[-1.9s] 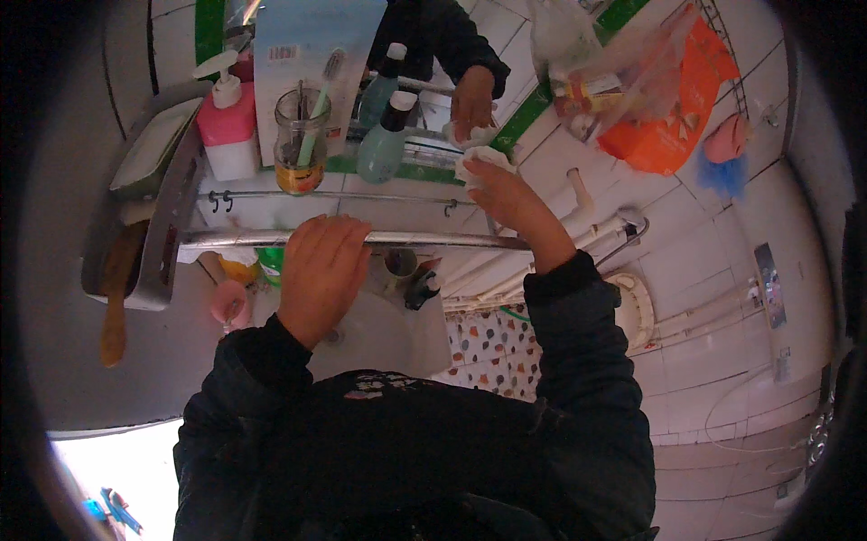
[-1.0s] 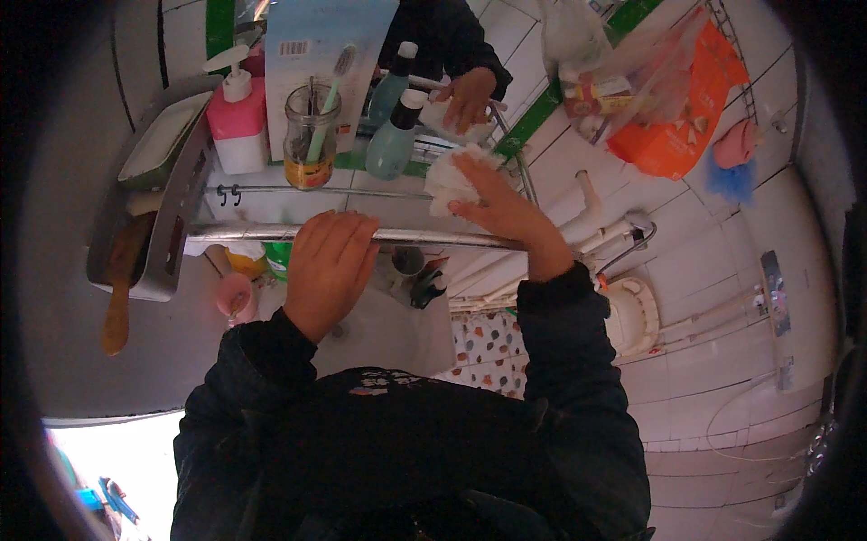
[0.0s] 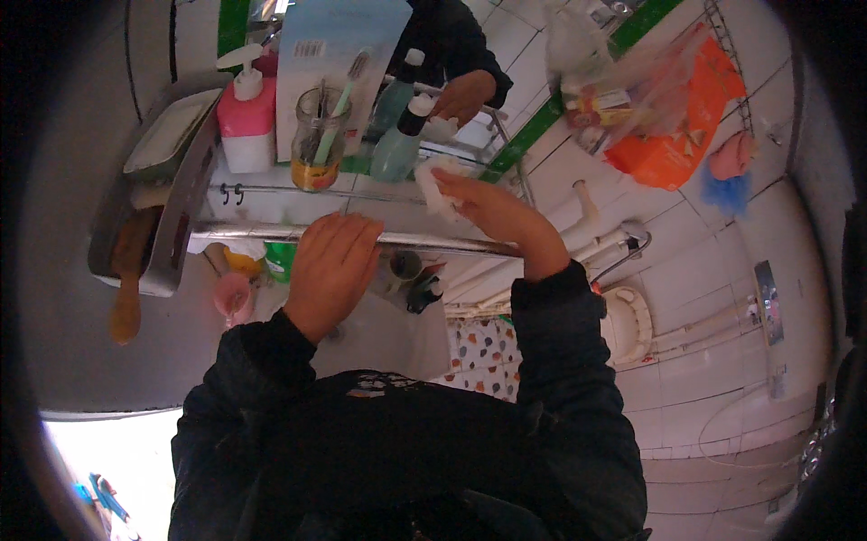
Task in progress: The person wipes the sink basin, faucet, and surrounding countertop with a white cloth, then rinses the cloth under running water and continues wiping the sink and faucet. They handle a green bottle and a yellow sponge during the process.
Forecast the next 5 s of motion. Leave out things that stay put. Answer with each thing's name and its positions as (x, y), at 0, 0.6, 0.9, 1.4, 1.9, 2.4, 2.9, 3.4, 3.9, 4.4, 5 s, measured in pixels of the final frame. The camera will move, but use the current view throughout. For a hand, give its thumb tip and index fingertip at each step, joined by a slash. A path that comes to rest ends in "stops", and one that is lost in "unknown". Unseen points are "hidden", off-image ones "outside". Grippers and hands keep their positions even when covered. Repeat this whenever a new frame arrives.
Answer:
white cloth: (438, 188) (492, 181) (483, 213) (413, 251) (227, 221) (304, 217) (496, 247) (477, 246) (377, 228) (455, 244) (504, 270)
left hand: (368, 253)/(377, 225) (376, 250)/(384, 227) (368, 255)/(382, 228) (346, 298)/(362, 272) (291, 303)/(272, 275) (312, 294)/(299, 262) (353, 285)/(357, 252) (364, 288)/(374, 255) (352, 288)/(356, 250) (354, 290)/(360, 254) (400, 289)/(418, 253)
right hand: (453, 206)/(435, 184) (498, 201)/(493, 183) (520, 227)/(509, 206) (436, 274)/(423, 226) (223, 261)/(203, 222) (309, 267)/(295, 235) (496, 264)/(496, 244) (475, 264)/(477, 241) (366, 261)/(357, 233) (457, 265)/(452, 240) (520, 277)/(503, 251)

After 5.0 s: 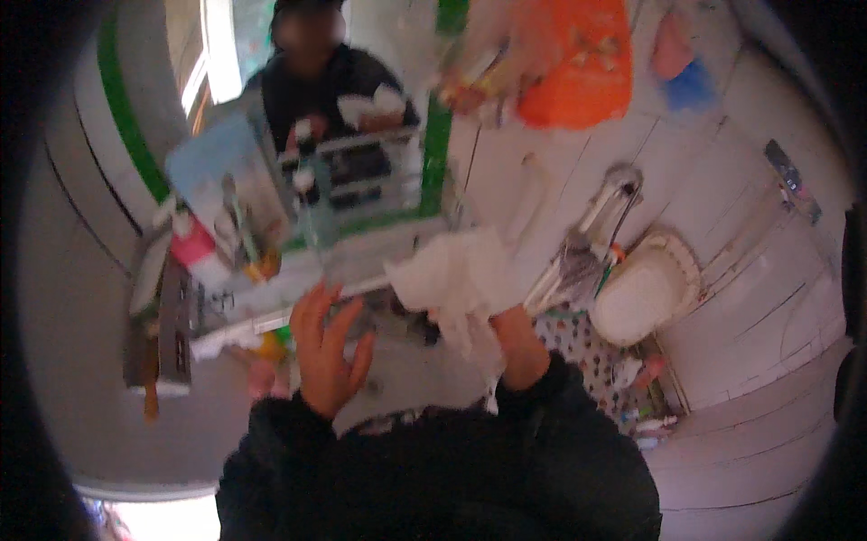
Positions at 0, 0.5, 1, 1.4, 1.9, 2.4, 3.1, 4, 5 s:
white cloth: (458, 284) (445, 312) (334, 249) (375, 281) (261, 324) (315, 312) (402, 270) (230, 322) (280, 307)
left hand: (358, 339)/(350, 304) (401, 294)/(400, 284) (344, 283)/(330, 250) (346, 317)/(372, 278) (257, 351)/(256, 309) (310, 337)/(316, 295) (385, 311)/(405, 277) (240, 351)/(221, 315) (288, 341)/(286, 299)
right hand: (475, 284)/(452, 265) (480, 289)/(438, 285) (487, 277)/(428, 285) (532, 286)/(503, 278) (532, 298)/(518, 292) (523, 283)/(513, 276) (497, 304)/(483, 297) (497, 297)/(485, 291) (439, 319)/(443, 304)

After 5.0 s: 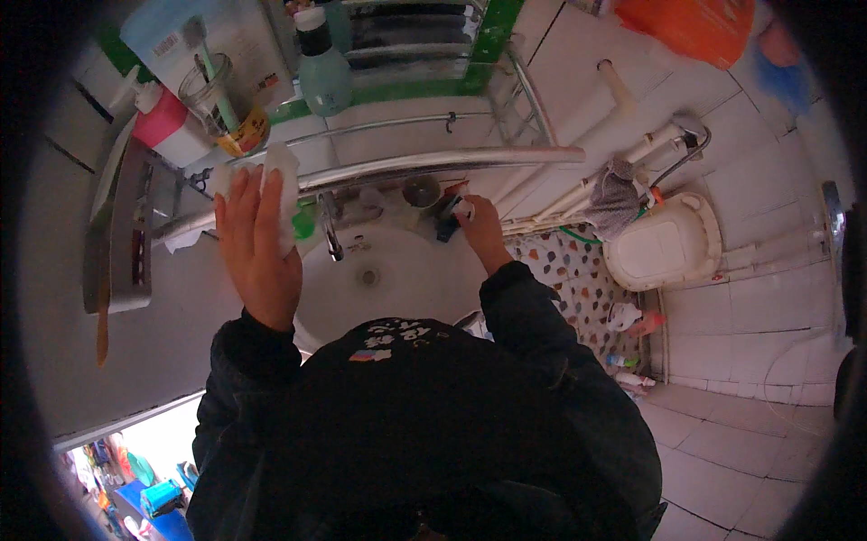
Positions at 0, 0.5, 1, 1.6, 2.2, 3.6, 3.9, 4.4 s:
white cloth: (268, 183) (268, 182) (271, 180) (305, 182) (284, 229) (333, 141) stops
dark cup with toothpaste and toothbrush: (450, 219) (450, 220) (462, 229) (482, 283) (418, 43) (364, 49) stops
pale green cup with toothbrush: (421, 193) (421, 193) (421, 193) (421, 193) (421, 193) (421, 193) (421, 193) (436, 213)
left hand: (275, 225)/(275, 173) (271, 224)/(274, 174) (276, 225)/(276, 173) (295, 251)/(305, 194) (288, 284)/(275, 242) (354, 190)/(351, 142) (345, 188)/(340, 148) (345, 190)/(342, 148)
right hand: (459, 214)/(467, 198) (460, 218)/(474, 208) (475, 223)/(477, 227) (536, 254)/(521, 243) (464, 16)/(467, 21) (451, 254)/(443, 253) (426, 222)/(431, 204) (441, 242)/(446, 239)

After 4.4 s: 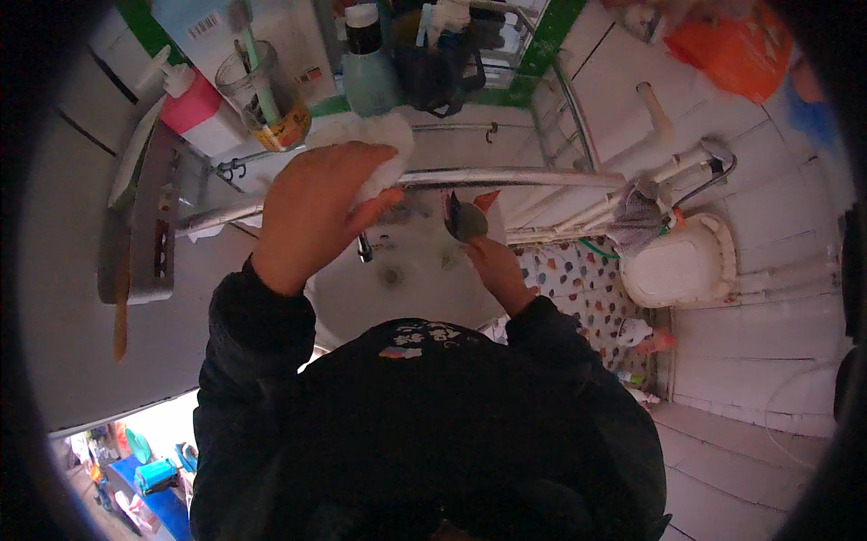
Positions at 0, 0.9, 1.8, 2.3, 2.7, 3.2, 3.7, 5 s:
white cloth: (379, 143) (380, 146) (380, 144) (380, 142) (383, 160) (406, 273) (343, 274) (329, 171)
pale green cup with toothbrush: (466, 220) (562, 108) (530, 69) stops
red-orange tube: (485, 200) (485, 200) (485, 200) (479, 209) (478, 224) (517, 206) (344, 88) (339, 88)
left hand: (387, 196)/(386, 152) (392, 192)/(388, 148) (382, 195)/(384, 151) (386, 200)/(387, 154) (392, 201)/(391, 168) (418, 312)/(434, 289) (350, 288)/(346, 264) (352, 232)/(330, 162)
right hand: (467, 249)/(472, 246) (601, 108)/(609, 109) (561, 244)/(547, 232) (482, 205)/(480, 209) (495, 215)/(496, 213) (599, 192)/(602, 169) (365, 52)/(375, 42) (384, 252)/(370, 206)

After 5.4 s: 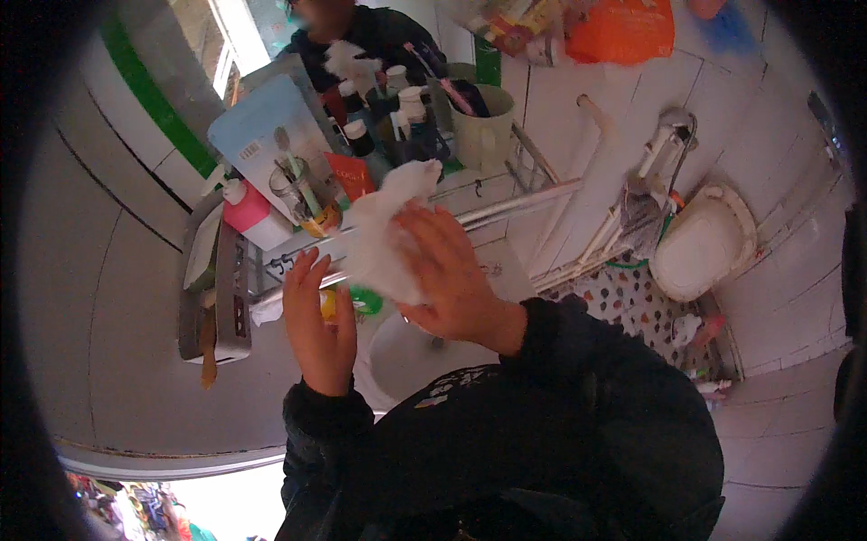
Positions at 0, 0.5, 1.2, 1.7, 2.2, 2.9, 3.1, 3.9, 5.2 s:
white cloth: (386, 233) (410, 244) (534, 289) (510, 282) (491, 267) (498, 291) (516, 297) (509, 300) (515, 330)
pink cup with toothbrush: hidden hidden hidden (330, 334) (330, 334) (337, 336) (349, 340) (253, 231) (281, 252)
left hand: (342, 296)/(327, 257) (337, 293)/(330, 261) (353, 306)/(344, 276) (441, 371)/(446, 357) (368, 360)/(356, 345) (352, 355)/(347, 346) (358, 361)/(357, 358) (258, 265)/(248, 255) (466, 360)/(470, 350)
right hand: (400, 287)/(387, 237) (451, 250)/(430, 221) (549, 278)/(547, 279) (503, 309)/(507, 283) (478, 289)/(480, 267) (512, 313)/(498, 302) (526, 316)/(513, 310) (513, 318)/(505, 311) (529, 342)/(517, 331)

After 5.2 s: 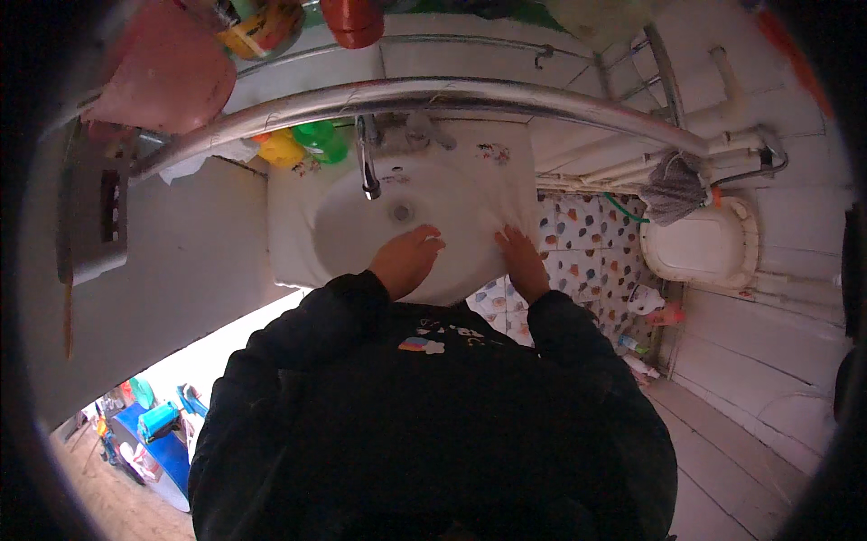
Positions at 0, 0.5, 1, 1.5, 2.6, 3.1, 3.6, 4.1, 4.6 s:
white cloth: (494, 233) (417, 257) (373, 241) (282, 201) (320, 250) (369, 281) (313, 239) (420, 229) (505, 153)
left hand: (431, 259)/(440, 247) (383, 270)/(385, 265) (373, 232)/(384, 222) (312, 220)/(296, 194) (350, 271)/(347, 261) (369, 285)/(368, 274) (327, 259)/(325, 247) (417, 254)/(409, 222) (395, 257)/(389, 233)
right hand: (506, 253)/(497, 235) (444, 264)/(430, 242) (387, 264)/(370, 239) (418, 253)/(407, 246) (428, 254)/(419, 252) (428, 251)/(417, 246) (435, 253)/(425, 251) (427, 236)/(418, 234) (474, 161)/(480, 149)

